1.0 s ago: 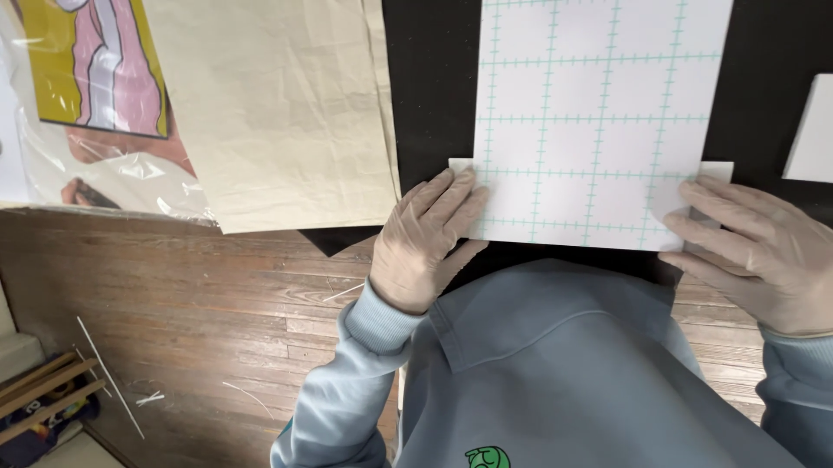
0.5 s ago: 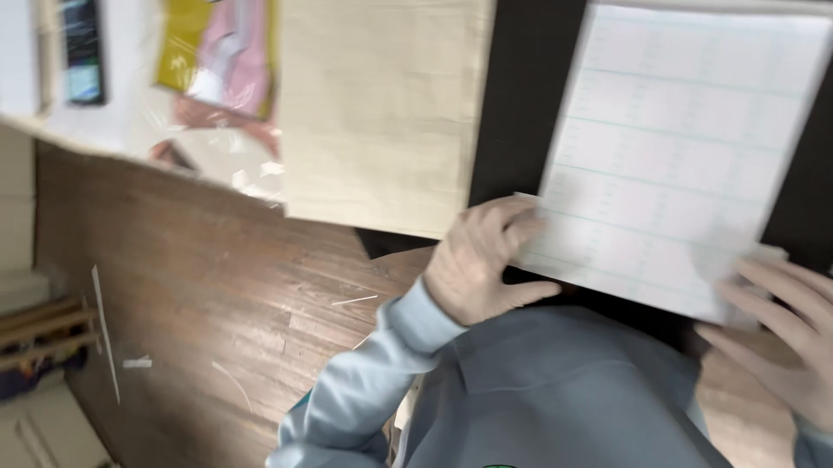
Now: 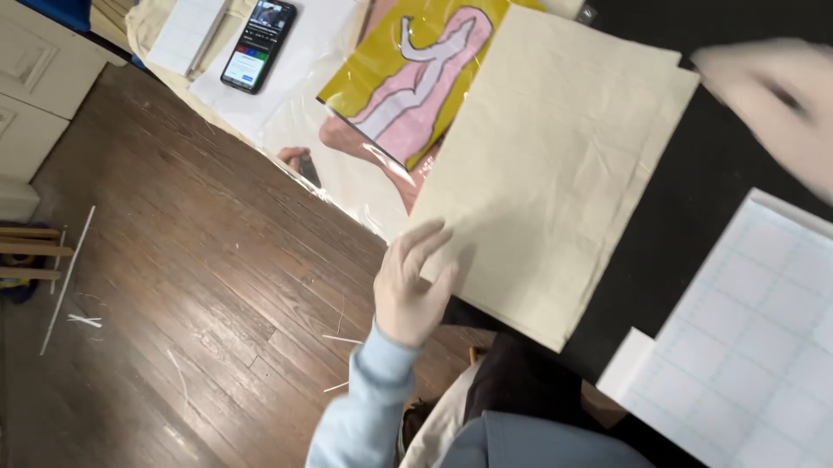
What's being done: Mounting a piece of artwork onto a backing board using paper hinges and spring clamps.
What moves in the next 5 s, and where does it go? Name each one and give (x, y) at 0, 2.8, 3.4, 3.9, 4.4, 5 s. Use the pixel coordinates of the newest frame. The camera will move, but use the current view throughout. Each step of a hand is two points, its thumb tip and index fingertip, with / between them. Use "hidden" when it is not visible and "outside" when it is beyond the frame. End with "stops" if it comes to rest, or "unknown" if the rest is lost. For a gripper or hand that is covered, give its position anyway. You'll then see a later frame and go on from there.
yellow artwork print with pink figure: (416, 78) outside outside outside outside (831, 372)
left hand: (457, 267)/(447, 234) (467, 92)/outside outside outside (759, 309)/(747, 236) (650, 431)/(718, 380)

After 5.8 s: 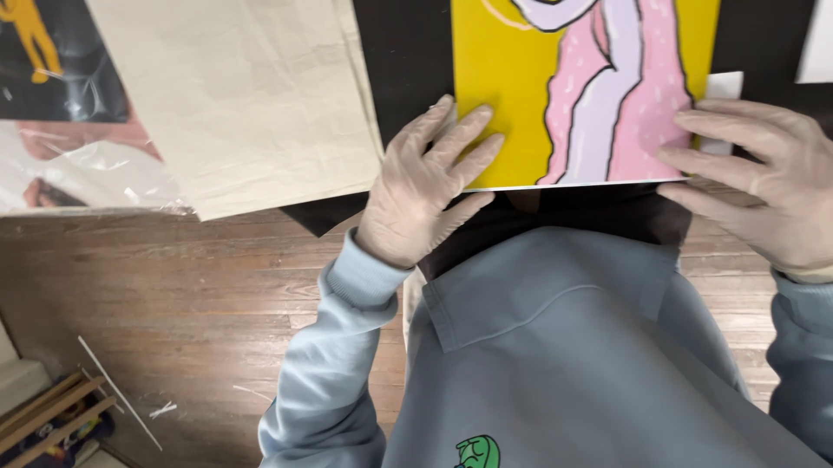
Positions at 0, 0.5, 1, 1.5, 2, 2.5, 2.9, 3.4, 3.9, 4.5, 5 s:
left hand: (487, 194)/(497, 133) (494, 198)/(503, 137) (480, 200)/(488, 138) (482, 199)/(487, 140) (486, 197)/(500, 138) (485, 197)/(498, 139) (477, 196)/(486, 139) (479, 198)/(486, 139) (491, 192)/(492, 132) (518, 179)/(529, 107) (533, 158)/(541, 109)
right hand: (664, 190)/(665, 149) (675, 186)/(673, 155) (669, 184)/(665, 152) (669, 184)/(661, 151) (674, 186)/(679, 146) (674, 183)/(680, 153) (666, 177)/(660, 144) (680, 171)/(679, 143) (664, 186)/(672, 147) (661, 175)/(641, 142) (649, 201)/(647, 140)

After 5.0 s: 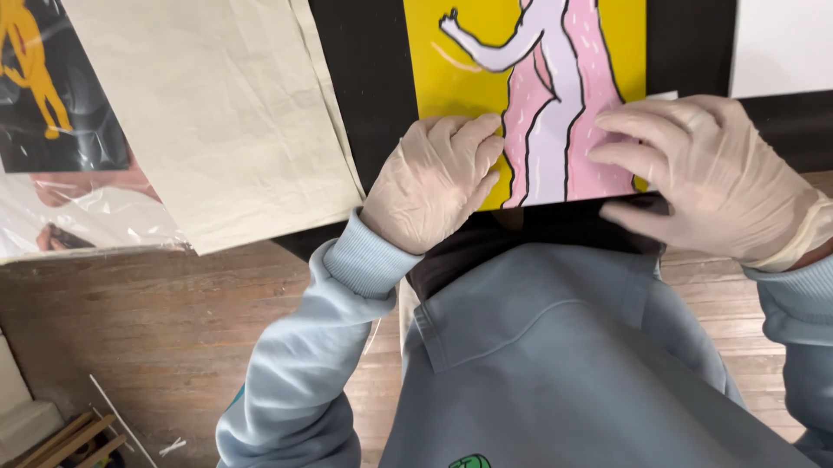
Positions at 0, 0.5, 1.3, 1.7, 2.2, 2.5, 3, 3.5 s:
left hand: (495, 175)/(497, 130) (525, 128)/(528, 109) outside (526, 62)/outside (521, 113)/(498, 29) (475, 226)/(481, 182) (459, 247)/(459, 205) (442, 232)/(441, 208)
right hand: (613, 209)/(602, 151) (593, 154)/(584, 130) (608, 150)/(598, 123) (601, 176)/(591, 141) (588, 164)/(576, 139) (584, 157)/(571, 133) (583, 149)/(568, 123) (596, 137)/(577, 115)

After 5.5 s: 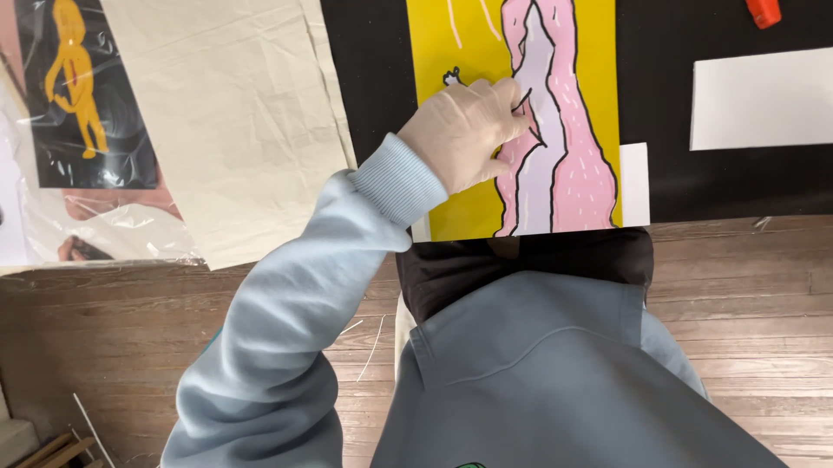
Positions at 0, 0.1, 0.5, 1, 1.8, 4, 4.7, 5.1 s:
white board strip: (768, 99) (768, 99) (768, 99) (605, 191) (524, 184) (541, 182) (537, 187) (536, 187)
left hand: (506, 161)/(513, 124) (502, 150)/(510, 123) (499, 122)/(505, 112) (490, 114)/(496, 111) (499, 156)/(502, 123) (518, 169)/(523, 111) (514, 170)/(510, 120) (514, 168)/(510, 118)

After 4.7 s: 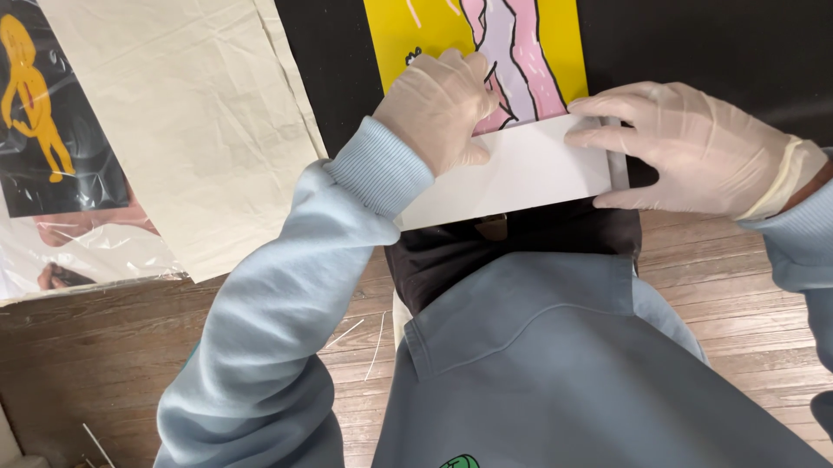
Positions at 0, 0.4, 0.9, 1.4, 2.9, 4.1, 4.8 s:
orange spring clamp: hidden hidden hidden hidden outside (593, 206) (588, 215)
left hand: (480, 158)/(470, 106) (480, 156)/(470, 104) (476, 156)/(460, 105) (493, 162)/(486, 139) (488, 204)/(509, 163) (496, 199)/(511, 153) (493, 203)/(507, 159)
right hand: (602, 200)/(576, 135) (607, 201)/(574, 139) (562, 208)/(521, 159) (564, 177)/(523, 158) (732, 7)/(765, 1) (575, 252)/(571, 250) (569, 259)/(564, 254)

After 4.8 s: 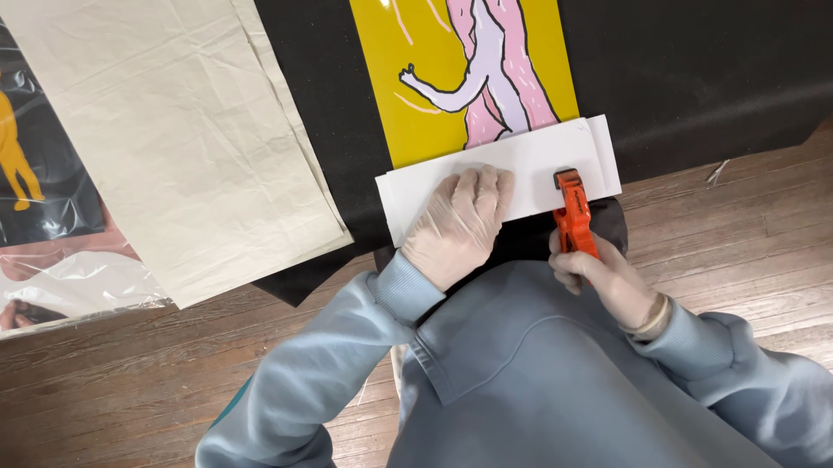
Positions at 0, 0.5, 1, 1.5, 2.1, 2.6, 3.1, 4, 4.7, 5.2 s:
orange spring clamp: hidden hidden hidden hidden hidden outside outside (457, 276) (446, 221) (448, 223)
left hand: (487, 207)/(498, 166) (490, 214)/(501, 171) (490, 216)/(502, 173) (484, 216)/(496, 175) (487, 200)/(486, 177) outside unknown
right hand: (561, 258)/(555, 254) (568, 259)/(560, 254) (567, 249)/(551, 244) (597, 209)/(605, 168) (518, 197)/(497, 152) (523, 211)/(505, 159) (523, 206)/(509, 155) (522, 186)/(500, 163) (520, 187)/(504, 156) (520, 188)/(502, 153)

